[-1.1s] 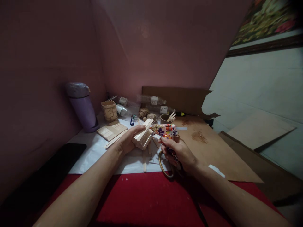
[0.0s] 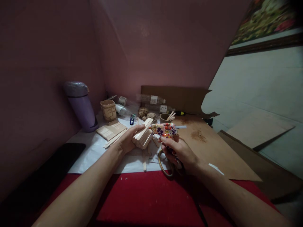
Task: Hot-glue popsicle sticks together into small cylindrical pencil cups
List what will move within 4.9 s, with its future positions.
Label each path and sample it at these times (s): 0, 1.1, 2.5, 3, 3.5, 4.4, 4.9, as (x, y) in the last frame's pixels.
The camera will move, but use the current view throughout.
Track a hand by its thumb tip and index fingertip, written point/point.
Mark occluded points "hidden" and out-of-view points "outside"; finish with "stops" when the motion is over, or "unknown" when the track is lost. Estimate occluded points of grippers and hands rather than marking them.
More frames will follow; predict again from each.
cylindrical cup partly covered with popsicle sticks: (143, 134) (144, 134) (147, 137) (136, 124) (129, 120) (129, 120) (135, 122)
floral hot glue gun: (167, 132) (168, 132) (174, 123) (192, 132) (193, 134) (197, 139) (197, 139)
single wooden popsicle stick: hidden hidden hidden (153, 138) (153, 138) (152, 131) (152, 126)
left hand: (145, 126)/(150, 130) (146, 127)/(150, 130) (146, 127)/(153, 133) (133, 117)/(143, 118) (124, 113)/(133, 112) (125, 114)/(132, 113) (133, 117)/(140, 117)
right hand: (160, 137)/(165, 148) (160, 136)/(167, 147) (168, 128)/(165, 140) (195, 134)/(194, 134) (175, 137)/(175, 140) unknown

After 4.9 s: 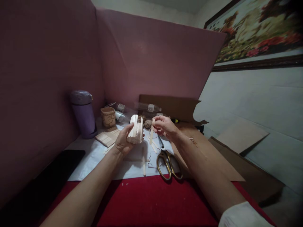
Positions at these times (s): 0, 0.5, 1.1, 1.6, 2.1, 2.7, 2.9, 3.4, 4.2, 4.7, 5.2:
cylindrical cup partly covered with popsicle sticks: (136, 129) (141, 133) (142, 135) (143, 135) (143, 135) (135, 130) (133, 128) stops
single wooden popsicle stick: (151, 133) (146, 132) (146, 134) (147, 136) (147, 135) (140, 131) (137, 127) (136, 127) (135, 127) (135, 127) hidden
left hand: (134, 125)/(140, 124) (139, 128)/(146, 128) (144, 130)/(148, 130) (148, 133)/(148, 130) (149, 135)/(148, 130) (141, 129)/(139, 127) (139, 128)/(136, 126) (138, 126)/(136, 122) (138, 127)/(135, 123) (139, 127)/(135, 123) (134, 126)/(134, 125)
right hand: (152, 124)/(154, 121) (150, 119)/(151, 118) (148, 121)/(149, 120) (148, 123)/(149, 122) (148, 124)/(149, 122) (143, 127)/(141, 129) (139, 131)/(136, 131) (139, 131)/(134, 130) (138, 132)/(133, 131) (139, 133)/(134, 133) (138, 135)/(133, 134)

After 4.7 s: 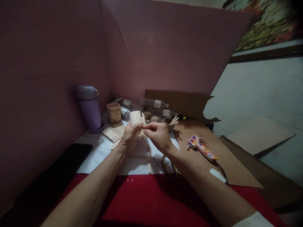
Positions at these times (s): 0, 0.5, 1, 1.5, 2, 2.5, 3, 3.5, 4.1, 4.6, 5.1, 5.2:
cylindrical cup partly covered with popsicle sticks: (137, 124) (137, 124) (136, 123) (137, 123) (143, 125) (142, 127) (141, 127) (136, 123) (144, 129) stops
left hand: (144, 124)/(140, 119) (140, 122)/(139, 121) (142, 122)/(139, 121) (142, 122)/(140, 116) (142, 120)/(144, 120) (141, 120)/(144, 122) (141, 120)/(144, 123) (144, 123)/(135, 116) (152, 133)/(141, 116) (152, 133)/(145, 119) stops
right hand: (144, 129)/(139, 129) (144, 132)/(138, 131) (146, 128)/(141, 129) (145, 131)/(140, 133) (152, 122)/(144, 122) (152, 123)/(143, 125) (147, 127)/(143, 137) (162, 114)/(154, 124) (166, 111)/(155, 122) (151, 123)/(148, 124) stops

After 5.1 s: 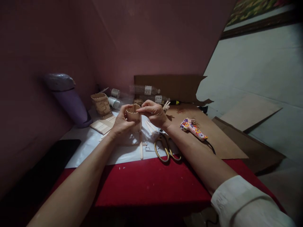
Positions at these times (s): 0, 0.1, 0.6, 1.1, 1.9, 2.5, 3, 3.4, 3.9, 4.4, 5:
cylindrical cup partly covered with popsicle sticks: (134, 117) (134, 117) (133, 117) (134, 116) (134, 116) (133, 116) (130, 114) (127, 115) (128, 115) (135, 119) (127, 114)
left hand: (140, 122)/(133, 108) (140, 122)/(133, 108) (139, 123)/(133, 107) (139, 123)/(130, 102) (141, 123)/(131, 101) (140, 120)/(126, 100) (131, 108)/(131, 106) (131, 108)/(131, 107) (131, 108)/(128, 101) (140, 116)/(140, 105) (129, 107)/(130, 105)
right hand: (140, 112)/(136, 113) (139, 112)/(136, 113) (140, 112)/(135, 111) (140, 111)/(136, 113) (139, 112)/(136, 114) (139, 107)/(136, 106) (135, 111)/(130, 104) (133, 114)/(128, 109) (133, 115)/(132, 112) (139, 101)/(136, 103) (131, 117)/(129, 103)

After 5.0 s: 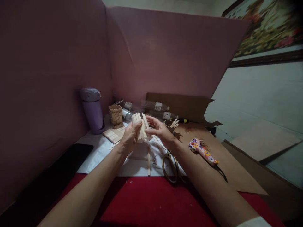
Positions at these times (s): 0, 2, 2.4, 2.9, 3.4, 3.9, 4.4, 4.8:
left hand: (145, 121)/(144, 119) (152, 132)/(137, 114) (155, 133)/(137, 115) (153, 131)/(138, 116) (150, 126)/(147, 122) (145, 122)/(149, 123) (148, 123)/(149, 121) (148, 123)/(147, 121)
right hand: (145, 130)/(144, 117) (157, 119)/(156, 121) (158, 116)/(156, 121) (159, 114)/(155, 122) (161, 113)/(154, 118) (142, 147)/(141, 115) stops

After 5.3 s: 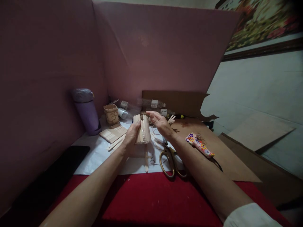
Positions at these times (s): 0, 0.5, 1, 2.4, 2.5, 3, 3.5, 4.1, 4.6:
floral hot glue gun: (197, 143) (197, 143) (197, 143) (209, 125) (200, 126) (159, 128) (164, 131) (164, 132) (159, 139)
left hand: (142, 120)/(144, 122) (138, 120)/(141, 122) (137, 120)/(142, 122) (143, 124)/(150, 125) (144, 124)/(150, 126) (141, 122)/(148, 125) (145, 124)/(149, 125) (142, 123)/(149, 126) (141, 123)/(147, 126)
right hand: (150, 113)/(143, 113) (144, 119)/(141, 116) (162, 98)/(158, 103) (204, 136)/(209, 140) (196, 137)/(202, 144) (155, 133)/(161, 145) (160, 136)/(166, 147) (160, 137)/(164, 149) (155, 145)/(165, 158)

